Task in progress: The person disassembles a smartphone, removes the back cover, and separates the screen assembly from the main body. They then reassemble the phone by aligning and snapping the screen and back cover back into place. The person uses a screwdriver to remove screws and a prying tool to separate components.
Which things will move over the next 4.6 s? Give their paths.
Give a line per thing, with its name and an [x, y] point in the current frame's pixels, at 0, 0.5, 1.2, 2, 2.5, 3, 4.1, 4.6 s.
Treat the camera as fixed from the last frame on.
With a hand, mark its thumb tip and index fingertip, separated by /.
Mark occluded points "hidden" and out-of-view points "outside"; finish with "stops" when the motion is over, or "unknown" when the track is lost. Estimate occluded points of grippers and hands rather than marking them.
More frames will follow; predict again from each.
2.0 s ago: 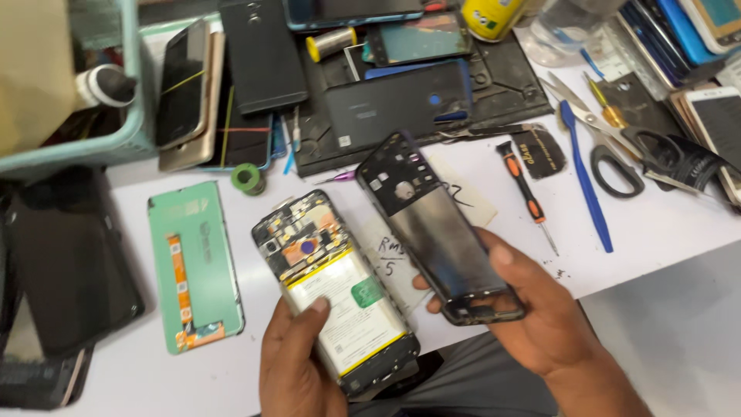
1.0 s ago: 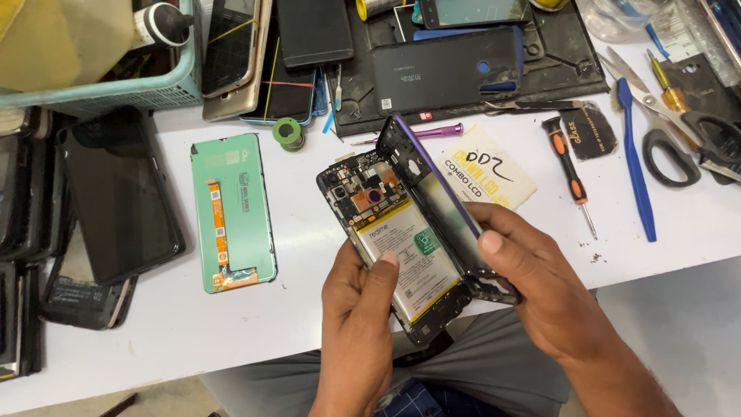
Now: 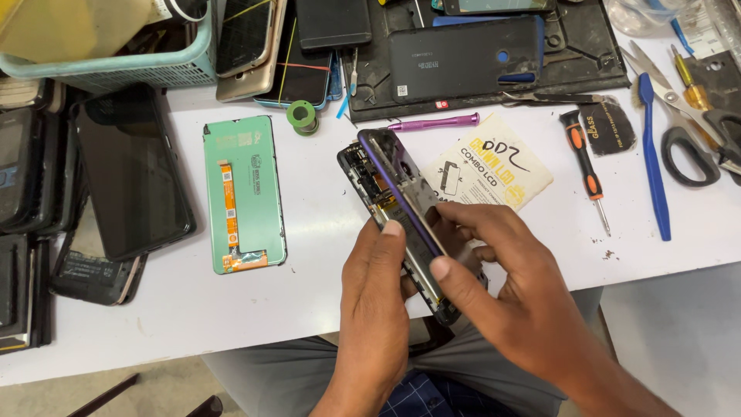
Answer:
smartphone main body: [382, 214] [396, 231] [456, 237] [457, 199] [446, 171] [447, 183] [424, 198] [423, 190]
purple-edged phone back frame with metal plate: [417, 214] [411, 219] [456, 237] [461, 199] [446, 171] [447, 183] [424, 198] [423, 190]
left hand: [390, 229]/[422, 217] [423, 239]/[431, 217] [442, 250]/[464, 224] [443, 210]/[448, 204] [435, 185]/[432, 182] [418, 187]/[419, 180] [393, 189]/[410, 182] [387, 182]/[407, 173]
right hand: [439, 267]/[441, 211] [421, 298]/[437, 210] [497, 158]/[475, 137] [495, 81]/[473, 110] [508, 94]/[480, 113] [528, 101]/[478, 106] [509, 149]/[467, 160] [486, 170]/[450, 186]

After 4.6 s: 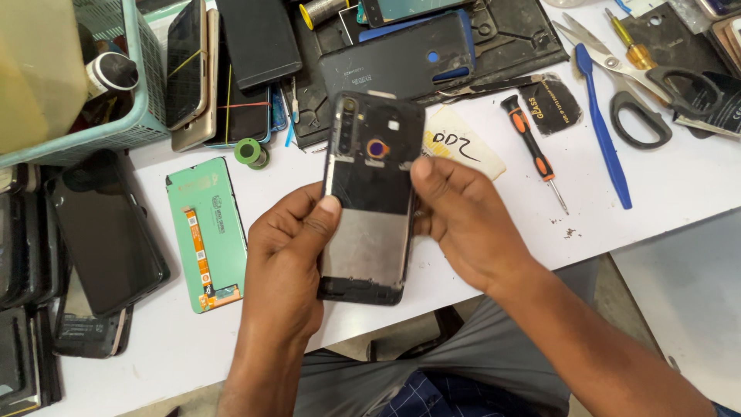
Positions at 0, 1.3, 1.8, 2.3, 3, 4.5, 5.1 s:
smartphone main body: [370, 199] [374, 155] [382, 150] [371, 162] [374, 178] [393, 190] [415, 201]
purple-edged phone back frame with metal plate: [370, 199] [374, 155] [382, 150] [371, 162] [374, 178] [393, 190] [415, 201]
left hand: [330, 199]/[354, 185] [359, 212]/[370, 198] [374, 226]/[379, 198] [385, 230]/[375, 205] [371, 226]/[378, 206] [406, 192]/[395, 170] [432, 183]/[413, 194]
right hand: [426, 169]/[398, 190] [423, 209]/[419, 234] [420, 226]/[415, 226] [438, 227]/[416, 237] [450, 234]/[431, 247] [458, 173]/[435, 158] [449, 200]/[440, 192]

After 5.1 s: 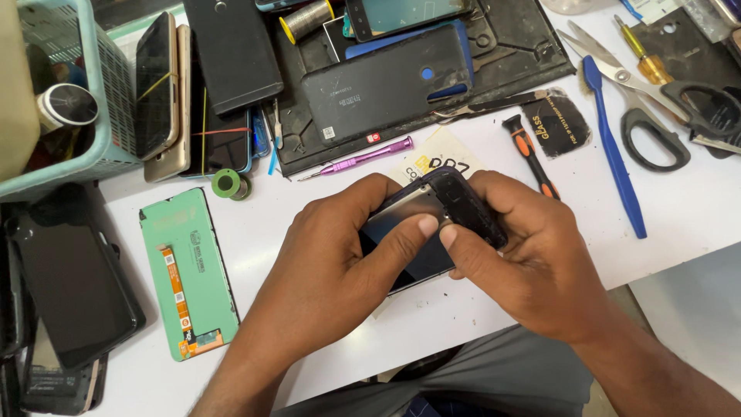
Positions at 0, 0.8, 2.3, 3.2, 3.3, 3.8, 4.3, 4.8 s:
smartphone main body: [411, 237] [403, 241] [385, 232] [385, 241] [386, 242] [384, 238] stops
purple-edged phone back frame with metal plate: [411, 237] [403, 241] [385, 232] [385, 241] [386, 242] [384, 238] stops
left hand: [430, 223]/[409, 230] [413, 202]/[396, 222] [401, 218]/[399, 172] [408, 225]/[399, 183] [408, 230]/[399, 190] [405, 220]/[405, 196] [403, 213]/[402, 184] [406, 231]/[398, 199]
right hand: [449, 236]/[439, 224] [467, 206]/[435, 210] [441, 199]/[413, 198] [443, 214]/[436, 217] [442, 217]/[439, 222] [452, 202]/[429, 207] [447, 219]/[422, 201] [435, 238]/[428, 212]

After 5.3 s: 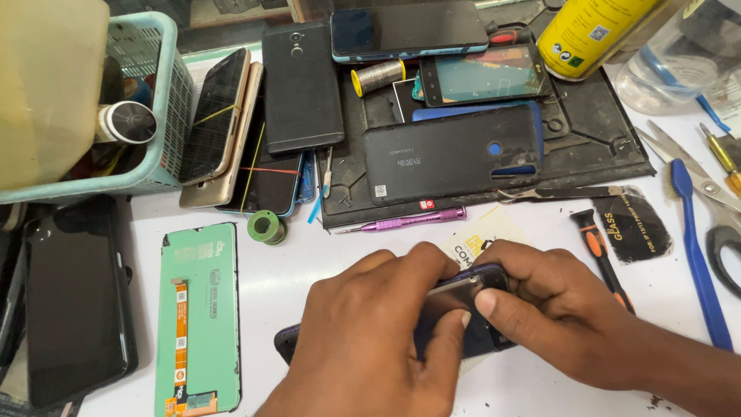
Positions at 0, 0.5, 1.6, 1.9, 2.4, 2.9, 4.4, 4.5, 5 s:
smartphone main body: [431, 319] [462, 313] [443, 307] [441, 304] [436, 306] [435, 305] [464, 278] [465, 283] [463, 288]
purple-edged phone back frame with metal plate: [431, 319] [462, 313] [443, 307] [441, 304] [436, 306] [435, 305] [464, 278] [465, 283] [463, 288]
left hand: [453, 328]/[444, 279] [460, 363]/[437, 235] [495, 379]/[454, 239] [493, 380]/[453, 237] [495, 387]/[447, 240] [490, 390]/[446, 241] [410, 237]/[440, 215] [413, 241]/[442, 219] [421, 249]/[440, 221]
right hand: [493, 306]/[473, 307] [499, 319]/[468, 273] [505, 264]/[451, 258] [504, 264]/[450, 262] [506, 263]/[452, 264] [519, 273]/[453, 276] [499, 231]/[488, 209] [499, 231]/[486, 196] [492, 236]/[473, 209]

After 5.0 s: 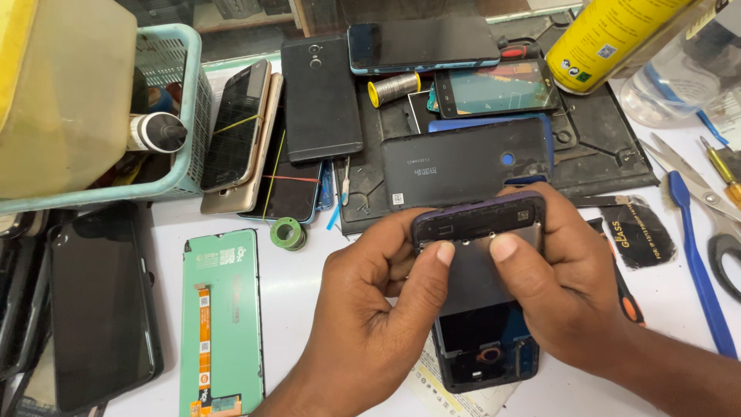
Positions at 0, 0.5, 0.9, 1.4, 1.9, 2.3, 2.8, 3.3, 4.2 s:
smartphone main body: [482, 292] [482, 293] [483, 302] [487, 306] [460, 304] [454, 303] [433, 251] [441, 275] [449, 281]
purple-edged phone back frame with metal plate: [482, 292] [482, 293] [483, 302] [487, 306] [460, 304] [454, 303] [433, 251] [441, 275] [449, 281]
left hand: [446, 256]/[461, 228] [450, 264]/[458, 228] [454, 269]/[464, 241] [457, 265]/[467, 243] [426, 237]/[453, 219] [425, 227]/[441, 209] [457, 310]/[393, 176] [434, 332]/[402, 202] [407, 317]/[406, 209]
right hand: [507, 243]/[487, 216] [505, 241]/[489, 214] [485, 255]/[485, 238] [488, 257]/[490, 247] [493, 274]/[470, 225] [488, 275]/[476, 227] [486, 228]/[465, 210] [477, 252]/[467, 216] [475, 264]/[479, 238]

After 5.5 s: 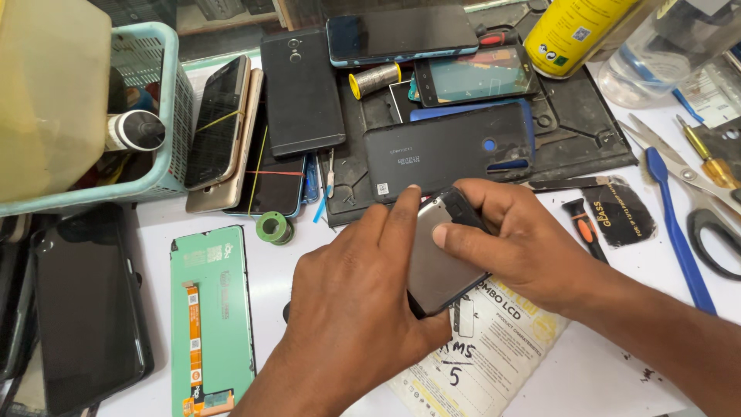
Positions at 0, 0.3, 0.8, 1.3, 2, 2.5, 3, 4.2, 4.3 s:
smartphone main body: [433, 266] [432, 264] [439, 267] [444, 272] [427, 251] [409, 264] [417, 283] [409, 281] [406, 286]
purple-edged phone back frame with metal plate: [433, 266] [432, 264] [439, 267] [444, 272] [427, 251] [409, 264] [417, 283] [409, 281] [406, 286]
left hand: [449, 322]/[406, 189] [449, 318]/[408, 186] [446, 321]/[421, 189] [438, 323]/[430, 193] [468, 286]/[418, 196] [445, 263]/[419, 244] [434, 252]/[430, 212] [436, 262]/[438, 219] [443, 267]/[439, 214]
right hand: [440, 235]/[431, 230] [449, 225]/[445, 237] [454, 226]/[457, 241] [456, 221]/[450, 237] [488, 202]/[446, 208] [486, 235]/[444, 220] [462, 280]/[440, 228] [459, 291]/[434, 252] [468, 269]/[443, 254]

